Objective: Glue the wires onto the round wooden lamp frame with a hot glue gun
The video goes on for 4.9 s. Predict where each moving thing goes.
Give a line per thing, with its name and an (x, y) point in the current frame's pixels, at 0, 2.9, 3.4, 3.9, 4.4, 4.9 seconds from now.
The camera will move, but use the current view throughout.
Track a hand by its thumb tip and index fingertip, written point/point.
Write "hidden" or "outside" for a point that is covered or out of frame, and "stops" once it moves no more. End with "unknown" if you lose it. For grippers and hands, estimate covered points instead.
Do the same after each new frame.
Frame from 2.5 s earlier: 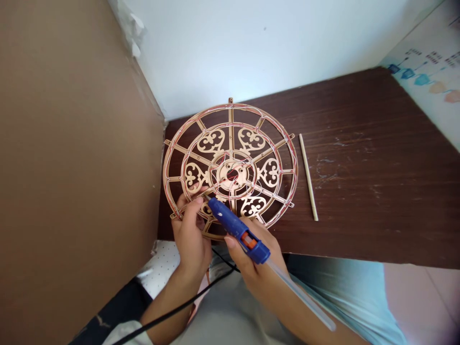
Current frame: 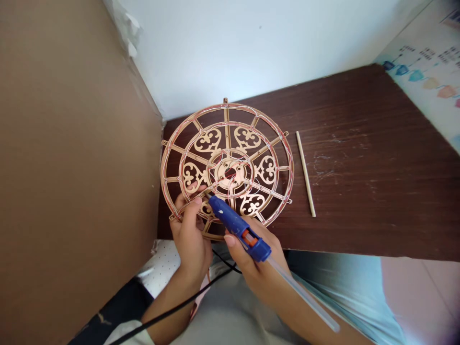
round wooden lamp frame with wires: (229, 173) (227, 179) (228, 181) (222, 182) (224, 187) (227, 186)
blue hot glue gun: (239, 229) hidden hidden (307, 247) (296, 245) (296, 250)
left hand: (200, 195)/(195, 186) (200, 194)/(194, 186) (203, 197)/(195, 189) (203, 199)/(195, 188) (199, 206)/(195, 193) (198, 206)/(193, 196)

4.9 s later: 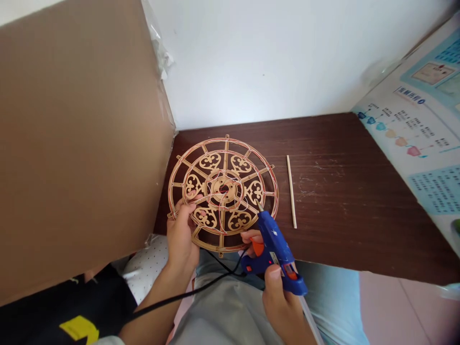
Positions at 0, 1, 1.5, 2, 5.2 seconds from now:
round wooden lamp frame with wires: (224, 190) (228, 193) (231, 194) (233, 196) (230, 198)
blue hot glue gun: (275, 249) (248, 248) (245, 250) (253, 248) (261, 252)
left hand: (197, 203)/(194, 195) (201, 205)/(197, 198) (203, 207)/(198, 199) (205, 208)/(198, 199) (199, 210)/(197, 202)
right hand: (269, 260)/(253, 239) (239, 265)/(225, 239) (236, 271)/(222, 239) (243, 273)/(229, 230) (244, 268)/(248, 240)

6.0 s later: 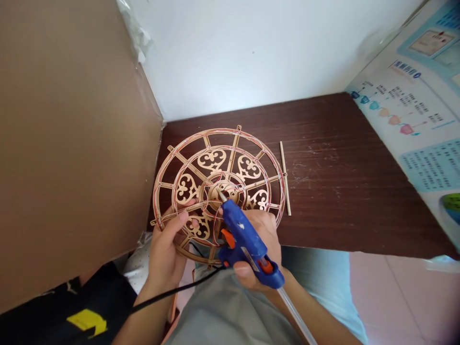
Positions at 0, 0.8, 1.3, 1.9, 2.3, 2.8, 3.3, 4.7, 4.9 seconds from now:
round wooden lamp frame with wires: (223, 195) (222, 195) (194, 173) (209, 166) (223, 186) (236, 203) (251, 221) (247, 230) (247, 230)
blue hot glue gun: (246, 241) (242, 227) (284, 221) (239, 206) (217, 207) (217, 222) stops
left hand: (190, 209)/(188, 200) (191, 207)/(189, 200) (168, 191)/(168, 185) (155, 193)/(165, 181) (171, 204)/(183, 194) (194, 214)/(199, 211) (210, 220)/(211, 214) (210, 227)/(207, 220) (211, 229)/(208, 221)
right hand: (238, 271)/(222, 217) (236, 268)/(227, 200) (276, 235)/(258, 223) (240, 197)/(233, 198) (251, 219)/(228, 210) (289, 270)/(281, 264) (254, 228)/(239, 226) (247, 259)/(234, 232) (249, 261)/(234, 231)

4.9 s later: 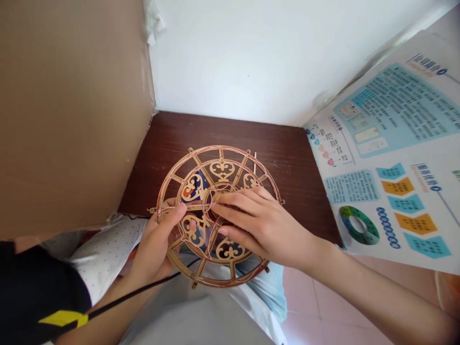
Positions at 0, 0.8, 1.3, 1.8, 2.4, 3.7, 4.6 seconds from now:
round wooden lamp frame with wires: (221, 211) (218, 208) (214, 202) (210, 199) (204, 198) (189, 137) (200, 161)
left hand: (194, 204)/(188, 203) (191, 203)/(185, 203) (183, 199)/(181, 198) (179, 197)/(178, 197) (176, 195)/(177, 193) (146, 142)/(151, 140) (157, 152)/(174, 159)
right hand: (220, 232)/(211, 211) (219, 231)/(211, 212) (224, 219)/(217, 201) (214, 224)/(206, 203) (212, 204)/(204, 189) (187, 225)/(180, 231) (189, 196)/(200, 198)

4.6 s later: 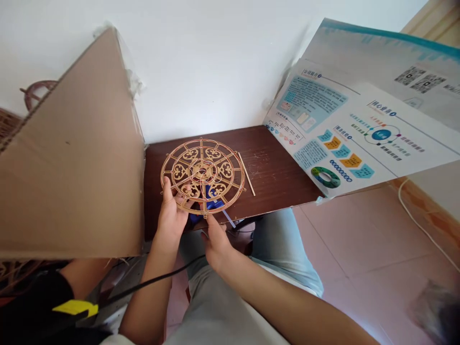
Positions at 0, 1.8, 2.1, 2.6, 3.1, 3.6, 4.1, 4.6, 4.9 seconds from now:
round wooden lamp frame with wires: (203, 172) (208, 175) (205, 174) (197, 180) (192, 180) (191, 180) (196, 178) (193, 181) (201, 179)
blue hot glue gun: (211, 202) hidden (230, 182) (234, 181) (232, 185) (229, 187) (233, 187) (232, 182) (228, 177)
left hand: (166, 177)/(182, 178) (171, 195)/(184, 187) (169, 192)/(180, 189) (148, 209)/(174, 188) (147, 206)/(172, 187) (148, 204)/(171, 187) (155, 203)/(175, 182) (149, 210)/(160, 189) (156, 204)/(174, 191)

